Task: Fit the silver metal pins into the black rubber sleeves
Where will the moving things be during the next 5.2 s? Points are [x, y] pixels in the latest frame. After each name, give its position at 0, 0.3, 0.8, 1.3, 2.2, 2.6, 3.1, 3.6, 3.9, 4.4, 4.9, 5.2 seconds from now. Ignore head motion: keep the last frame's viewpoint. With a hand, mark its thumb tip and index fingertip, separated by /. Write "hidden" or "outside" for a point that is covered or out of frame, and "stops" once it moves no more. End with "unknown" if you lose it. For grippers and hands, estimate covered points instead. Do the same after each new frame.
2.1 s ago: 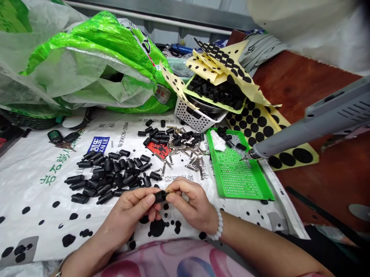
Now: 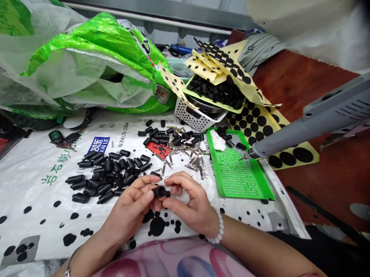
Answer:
black rubber sleeve: [160, 192] [170, 188] [165, 188] [171, 190] [172, 195] [164, 194] stops
black rubber sleeve: hidden hidden hidden hidden hidden hidden hidden hidden hidden [150, 154] [174, 181] [172, 181]
silver metal pin: [167, 194] [162, 193] [156, 190] hidden hidden [155, 195] [155, 195] [155, 195] [155, 195] [155, 195] hidden hidden
silver metal pin: hidden hidden hidden hidden hidden hidden hidden hidden [184, 149] [181, 167] [182, 180] [181, 181]
left hand: [155, 191]/[161, 185] [159, 195]/[160, 180] [155, 191]/[157, 187] [157, 187]/[159, 190] [160, 205]/[164, 207] [121, 207]/[123, 204] unknown
right hand: [165, 201]/[165, 188] [167, 196]/[165, 186] [167, 194]/[163, 186] [170, 196]/[166, 188] [169, 193]/[162, 201] [170, 189]/[162, 182] [192, 149]/[189, 148] [186, 141]/[186, 143] [187, 152]/[184, 150] [186, 170]/[178, 165] [184, 182]/[175, 179] [182, 184]/[176, 182]

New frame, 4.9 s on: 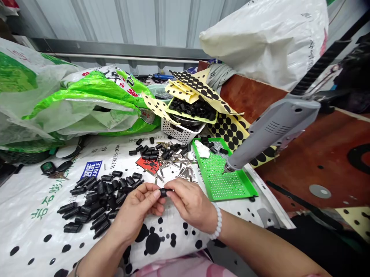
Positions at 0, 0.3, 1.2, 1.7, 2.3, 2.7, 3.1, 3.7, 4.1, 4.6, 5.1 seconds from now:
black rubber sleeve: [162, 192] [160, 193] [160, 197] [160, 204] [158, 206] [159, 207] [157, 207] [151, 210] [154, 212] [153, 202] [157, 200]
left hand: [159, 189]/[157, 189] [157, 191]/[157, 192] [159, 195]/[156, 195] [158, 205]/[156, 200] [155, 209]/[155, 203] [158, 200]/[151, 210] [157, 196]/[146, 213] [149, 194]/[140, 218] [146, 211]/[149, 220] [148, 193]/[159, 206] [151, 204]/[152, 197]
right hand: [171, 192]/[163, 190] [168, 194]/[164, 193] [169, 200]/[167, 202] [166, 207]/[170, 211] [166, 210]/[169, 214] [167, 210]/[165, 213] [163, 214]/[163, 214] [158, 217]/[160, 221] [158, 211]/[161, 222] [155, 217]/[154, 196] [159, 205]/[157, 199]

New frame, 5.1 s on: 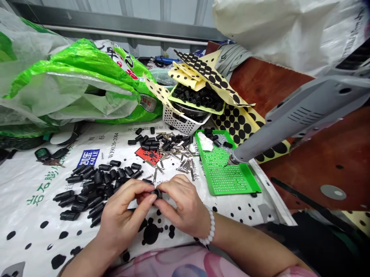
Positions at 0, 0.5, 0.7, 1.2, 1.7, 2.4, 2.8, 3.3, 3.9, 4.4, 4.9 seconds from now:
black rubber sleeve: [157, 194] [158, 191] [159, 190] [160, 200] [162, 198] [165, 201] [166, 199] [166, 199] [170, 195] [174, 189] [174, 191]
silver metal pin: hidden [150, 192] [151, 192] hidden hidden hidden [158, 198] [160, 197] [162, 195] [168, 190] [168, 191]
left hand: [149, 197]/[152, 191] [147, 197]/[149, 194] [147, 197]/[149, 195] [147, 202]/[153, 201] [154, 194]/[152, 201] [151, 203]/[158, 203] [155, 199]/[157, 202] [159, 197]/[154, 206] [160, 198]/[163, 198] [149, 178]/[150, 172] [135, 163]/[136, 159]
right hand: [158, 199]/[157, 193] [165, 194]/[158, 188] [163, 195]/[159, 186] [163, 200]/[159, 197] [168, 200]/[162, 194] [169, 199]/[166, 201] [170, 206]/[168, 197] [169, 206]/[164, 199] [171, 200]/[167, 194] [173, 184]/[174, 180] [173, 146]/[172, 148]

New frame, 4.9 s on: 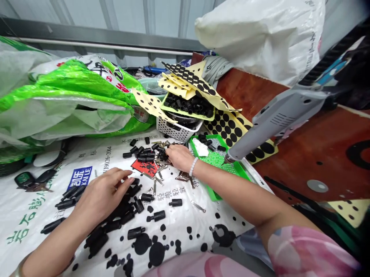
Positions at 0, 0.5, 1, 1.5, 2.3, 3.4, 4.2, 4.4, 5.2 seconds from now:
black rubber sleeve: hidden hidden [159, 165] [158, 176] [163, 194] [162, 199] [160, 207] [161, 203] [157, 195]
silver metal pin: hidden hidden [171, 155] [178, 161] [170, 193] hidden hidden hidden [170, 195]
left hand: [134, 178]/[134, 174] [142, 161]/[145, 161] [161, 168]/[160, 163] [162, 180]/[162, 169] [160, 196]/[160, 191] [156, 205]/[158, 197] [161, 210]/[163, 200] [161, 208]/[162, 197] [158, 201]/[162, 189]
right hand: [170, 155]/[169, 157] [181, 159]/[179, 161] [177, 161]/[170, 154] [179, 168]/[175, 159] [176, 196]/[167, 193] [169, 197]/[172, 201] [167, 211]/[166, 213] [170, 206]/[169, 210] [173, 200]/[169, 191]

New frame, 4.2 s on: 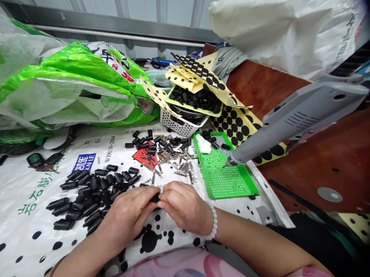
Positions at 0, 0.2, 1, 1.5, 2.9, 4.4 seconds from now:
black rubber sleeve: [155, 198] [156, 194] [153, 186] [121, 166] hidden hidden
left hand: [155, 201]/[159, 191] [155, 199]/[158, 188] [153, 191]/[159, 180] [123, 172]/[121, 163] [126, 148]/[129, 143] [149, 183]/[151, 179]
right hand: [161, 201]/[160, 204] [164, 198]/[163, 201] [168, 192]/[164, 183] [179, 184]/[174, 178] [163, 145]/[159, 144] [161, 182]/[155, 180]

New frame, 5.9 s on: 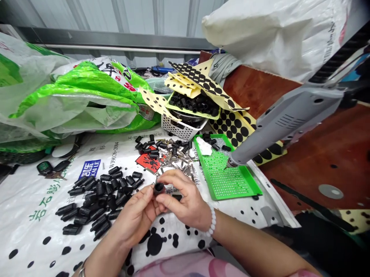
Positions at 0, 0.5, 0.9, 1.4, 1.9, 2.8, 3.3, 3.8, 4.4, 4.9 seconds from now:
black rubber sleeve: [159, 189] [160, 189] [161, 188] [162, 189] [161, 198] [167, 197] [167, 197] [164, 202] [163, 206] [162, 205]
silver metal pin: hidden hidden [153, 188] [153, 190] [155, 192] [159, 197] [158, 196] hidden hidden hidden
left hand: [154, 187]/[160, 194] [158, 196]/[159, 188] [150, 195]/[150, 192] [149, 194]/[150, 193] [147, 203]/[155, 199] [156, 198]/[156, 202] [159, 196]/[156, 200] [156, 203]/[158, 206] [156, 201]/[153, 210] [153, 200]/[150, 217]
right hand: [161, 195]/[159, 183] [160, 194]/[159, 190] [163, 192]/[158, 186] [163, 193]/[158, 186] [164, 199]/[160, 199] [169, 202]/[165, 195] [168, 202]/[164, 196] [166, 198]/[162, 200] [167, 207]/[160, 201] [162, 212]/[157, 202]

